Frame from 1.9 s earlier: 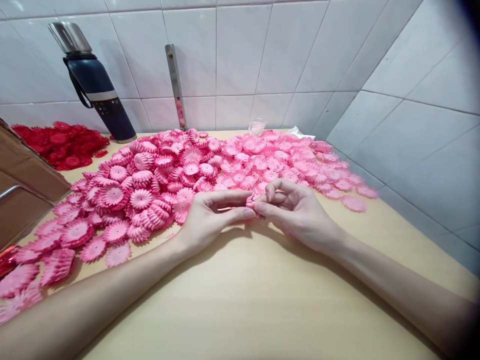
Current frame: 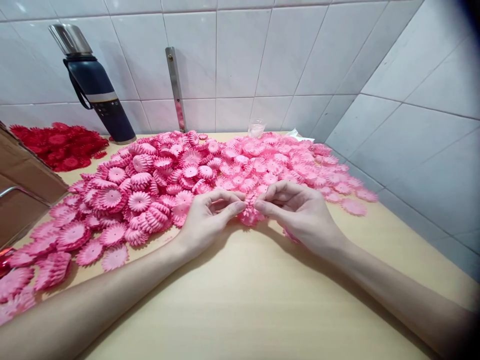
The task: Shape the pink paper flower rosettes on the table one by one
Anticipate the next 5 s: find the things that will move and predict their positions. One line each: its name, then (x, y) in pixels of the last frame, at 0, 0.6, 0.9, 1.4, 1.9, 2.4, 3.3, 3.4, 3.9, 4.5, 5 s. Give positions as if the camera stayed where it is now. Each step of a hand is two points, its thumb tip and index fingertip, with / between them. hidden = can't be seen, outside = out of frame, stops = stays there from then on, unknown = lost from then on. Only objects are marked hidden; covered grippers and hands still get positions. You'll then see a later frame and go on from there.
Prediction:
left hand: (249, 205)/(244, 208) (250, 206)/(246, 208) (254, 210)/(248, 210) (252, 209)/(251, 214) (250, 209)/(249, 215) (251, 209)/(250, 214) (253, 209)/(250, 218) (250, 204)/(246, 213) (244, 196)/(241, 201) (250, 206)/(250, 212) (251, 207)/(246, 211)
right hand: (257, 206)/(265, 202) (251, 216)/(255, 202) (257, 211)/(272, 205) (255, 214)/(270, 207) (257, 207)/(272, 204) (250, 225)/(265, 206) (255, 219)/(273, 205) (260, 204)/(278, 195) (267, 194)/(282, 181) (261, 203)/(270, 188) (255, 210)/(260, 196)

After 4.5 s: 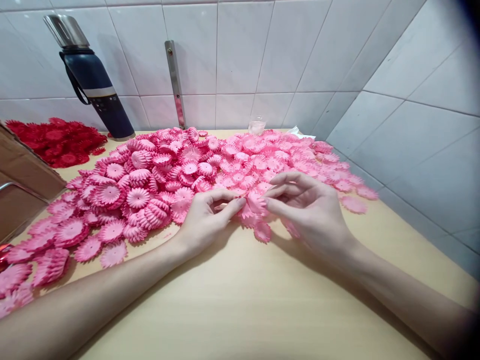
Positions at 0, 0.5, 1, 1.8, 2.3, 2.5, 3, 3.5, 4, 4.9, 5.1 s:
pink paper rosette stack: (251, 207) (252, 208) (252, 213) (250, 207) (247, 204) (246, 202) (248, 200) (238, 199) (252, 199) stops
left hand: (249, 203)/(249, 209) (251, 204)/(245, 208) (255, 210)/(253, 217) (255, 211)/(253, 211) (248, 200)/(243, 207) (243, 195)/(239, 204) (251, 201)/(246, 203) (241, 193)/(236, 200) (253, 204)/(251, 202) (254, 206)/(251, 205) (254, 210)/(248, 205)
right hand: (261, 200)/(271, 185) (255, 207)/(260, 193) (254, 221)/(269, 202) (256, 214)/(265, 196) (266, 196)/(276, 190) (278, 180)/(296, 180) (253, 210)/(262, 187) (290, 173)/(306, 177) (253, 208)/(258, 197) (258, 205)/(267, 194) (258, 207)/(262, 194)

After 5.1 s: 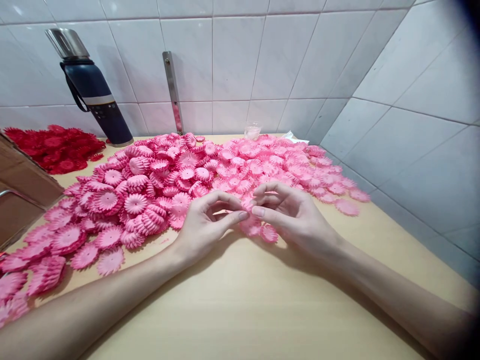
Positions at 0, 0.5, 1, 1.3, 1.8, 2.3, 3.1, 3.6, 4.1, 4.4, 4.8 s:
pink paper rosette stack: (248, 205) (249, 203) (250, 213) (250, 215) (230, 204) (247, 205) (248, 203) (251, 216) (242, 209) (230, 204) (246, 206)
left hand: (249, 215)/(243, 209) (248, 213)/(242, 206) (253, 224)/(247, 212) (251, 216)/(251, 219) (231, 191)/(227, 199) (247, 211)/(247, 205) (250, 212)/(241, 205) (255, 223)/(247, 217) (241, 203)/(239, 208) (228, 192)/(225, 197) (245, 211)/(250, 212)
right hand: (253, 212)/(257, 198) (253, 213)/(259, 202) (257, 219)/(281, 205) (255, 220)/(275, 208) (265, 193)/(285, 195) (248, 218)/(252, 196) (253, 215)/(264, 200) (255, 216)/(283, 204) (260, 203)/(284, 202) (266, 191)/(284, 193) (246, 219)/(256, 203)

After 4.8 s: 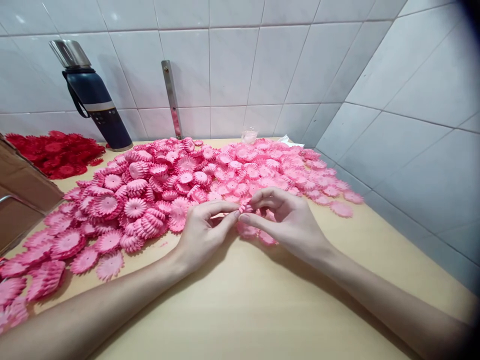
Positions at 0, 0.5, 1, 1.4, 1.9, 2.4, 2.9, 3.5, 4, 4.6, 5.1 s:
pink paper rosette stack: (244, 209) (232, 208) (241, 208) (245, 204) (247, 219) (248, 221) (248, 222) (251, 223) (224, 208) (246, 205) (247, 208)
left hand: (242, 214)/(247, 215) (234, 203)/(232, 210) (241, 208)/(239, 209) (247, 218)/(246, 213) (251, 224)/(249, 220) (253, 228)/(247, 224) (252, 229)/(244, 222) (253, 228)/(253, 226) (226, 197)/(224, 203) (244, 214)/(246, 210) (244, 217)/(243, 211)
right hand: (243, 222)/(252, 207) (258, 204)/(279, 199) (252, 208)/(268, 205) (248, 213)/(265, 207) (250, 217)/(277, 209) (250, 218)/(274, 209) (246, 221)/(265, 210) (249, 224)/(272, 211) (260, 199)/(283, 199) (247, 211)/(252, 199) (246, 220)/(257, 203)

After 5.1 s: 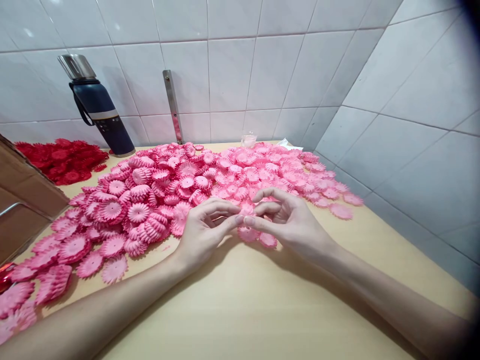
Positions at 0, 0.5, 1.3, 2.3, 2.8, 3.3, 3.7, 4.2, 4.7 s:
pale pink paper rosette: hidden hidden hidden hidden hidden (222, 164) (225, 170) (248, 216) (236, 253)
left hand: (244, 220)/(242, 214) (246, 220)/(245, 216) (229, 206)/(234, 207) (261, 267)/(279, 266) (258, 263)/(277, 263) (270, 266)/(283, 246) (236, 215)/(230, 195) (228, 200)/(216, 182) (230, 204)/(233, 200)
right hand: (246, 224)/(256, 206) (251, 223)/(275, 211) (267, 189)/(282, 187) (224, 185)/(219, 180) unknown

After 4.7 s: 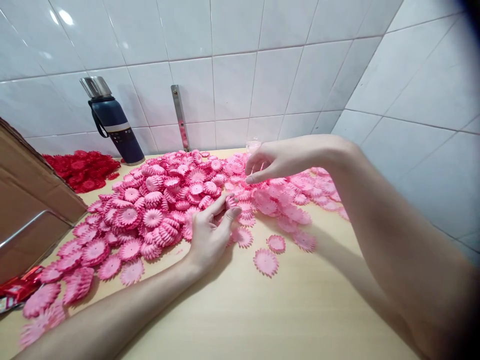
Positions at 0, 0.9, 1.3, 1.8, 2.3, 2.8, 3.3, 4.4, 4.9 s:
thick pink paper rosette stack: (231, 202) (240, 205) (246, 209) (245, 216) (247, 213) (255, 216) (252, 216) (254, 212) (251, 218)
left hand: (241, 208)/(242, 204) (245, 213)/(242, 192) (248, 214)/(248, 202) (247, 211)/(246, 201) (252, 216)/(250, 201) (259, 233)/(251, 217) (248, 215)/(252, 220) (253, 220)/(248, 212) (251, 218)/(252, 218)
right hand: (248, 182)/(252, 180) (249, 211)/(253, 212) (253, 219)/(251, 220) (249, 227)/(244, 221) (254, 226)/(254, 230) (256, 225)/(260, 233) (257, 218)/(258, 221) (259, 213)/(259, 215) (256, 215)/(255, 223)

